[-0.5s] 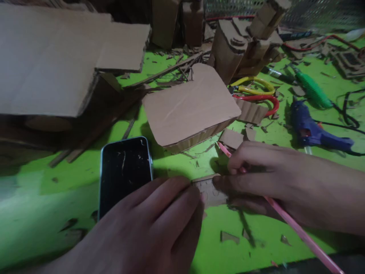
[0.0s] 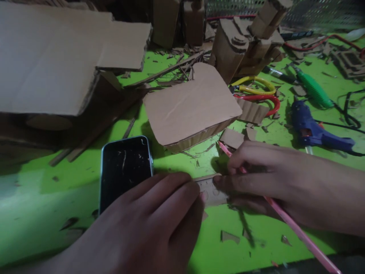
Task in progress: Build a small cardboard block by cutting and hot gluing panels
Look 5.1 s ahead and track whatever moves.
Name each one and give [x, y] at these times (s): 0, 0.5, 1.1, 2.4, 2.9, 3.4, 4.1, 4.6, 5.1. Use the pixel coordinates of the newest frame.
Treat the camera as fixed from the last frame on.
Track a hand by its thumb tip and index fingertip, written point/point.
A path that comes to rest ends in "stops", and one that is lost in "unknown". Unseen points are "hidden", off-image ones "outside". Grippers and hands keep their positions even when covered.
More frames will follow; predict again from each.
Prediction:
pink pencil: [278, 209] [272, 174] [274, 162] [289, 153] [286, 187] [276, 192] [274, 192] [304, 145] [291, 150]
clear plastic set square: [235, 191] [236, 190] [234, 192] [237, 190] [237, 183] [238, 163] [239, 161] [232, 161] [232, 161]
left hand: [199, 200]/[197, 215] [189, 208]/[199, 202] [189, 204]/[198, 194] [184, 207]/[190, 215] [184, 199]/[199, 196] unknown

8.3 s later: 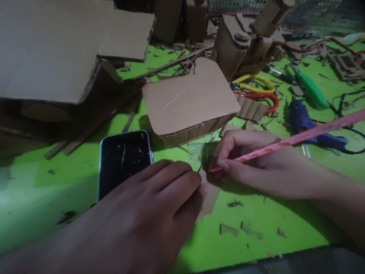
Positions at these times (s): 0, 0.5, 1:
pink pencil: [285, 142] [283, 147] [281, 151]
right hand: [221, 170]/[225, 171] [217, 170]/[220, 172] [215, 173]/[218, 173]

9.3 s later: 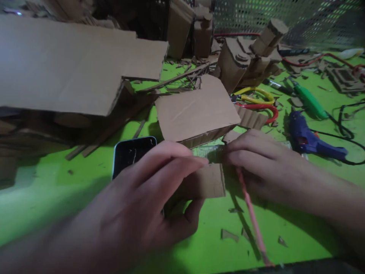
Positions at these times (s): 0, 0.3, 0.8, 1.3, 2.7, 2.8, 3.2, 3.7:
pink pencil: [249, 202] [229, 197] [228, 200] stops
small cardboard panel: [203, 182] [201, 176] [191, 159] [188, 156] [153, 134] [146, 129] [137, 133] [142, 135]
scissors with red and yellow handles: [244, 103] [244, 103] [244, 103] [244, 103] [313, 130] [324, 134] [272, 174] [262, 169]
left hand: [188, 191]/[204, 169] [190, 186]/[200, 161] [195, 178]/[191, 148] [195, 165]/[187, 149] [165, 134]/[160, 131] [158, 131]/[152, 130] [145, 136]/[170, 194] [149, 137]/[179, 195]
right hand: [236, 167]/[224, 171] [242, 163]/[224, 158] [257, 141]/[246, 140] [278, 147]/[259, 143] unknown

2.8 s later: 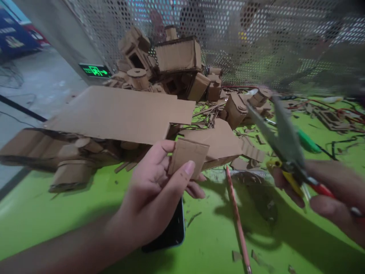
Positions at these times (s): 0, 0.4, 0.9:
scissors with red and yellow handles: [295, 166] [268, 193] [264, 192]
left hand: [197, 159]/[191, 157] [193, 161]/[204, 195] [194, 162]/[207, 198]
right hand: [311, 200]/[279, 172] [285, 228]/[266, 204] [281, 228]/[270, 208]

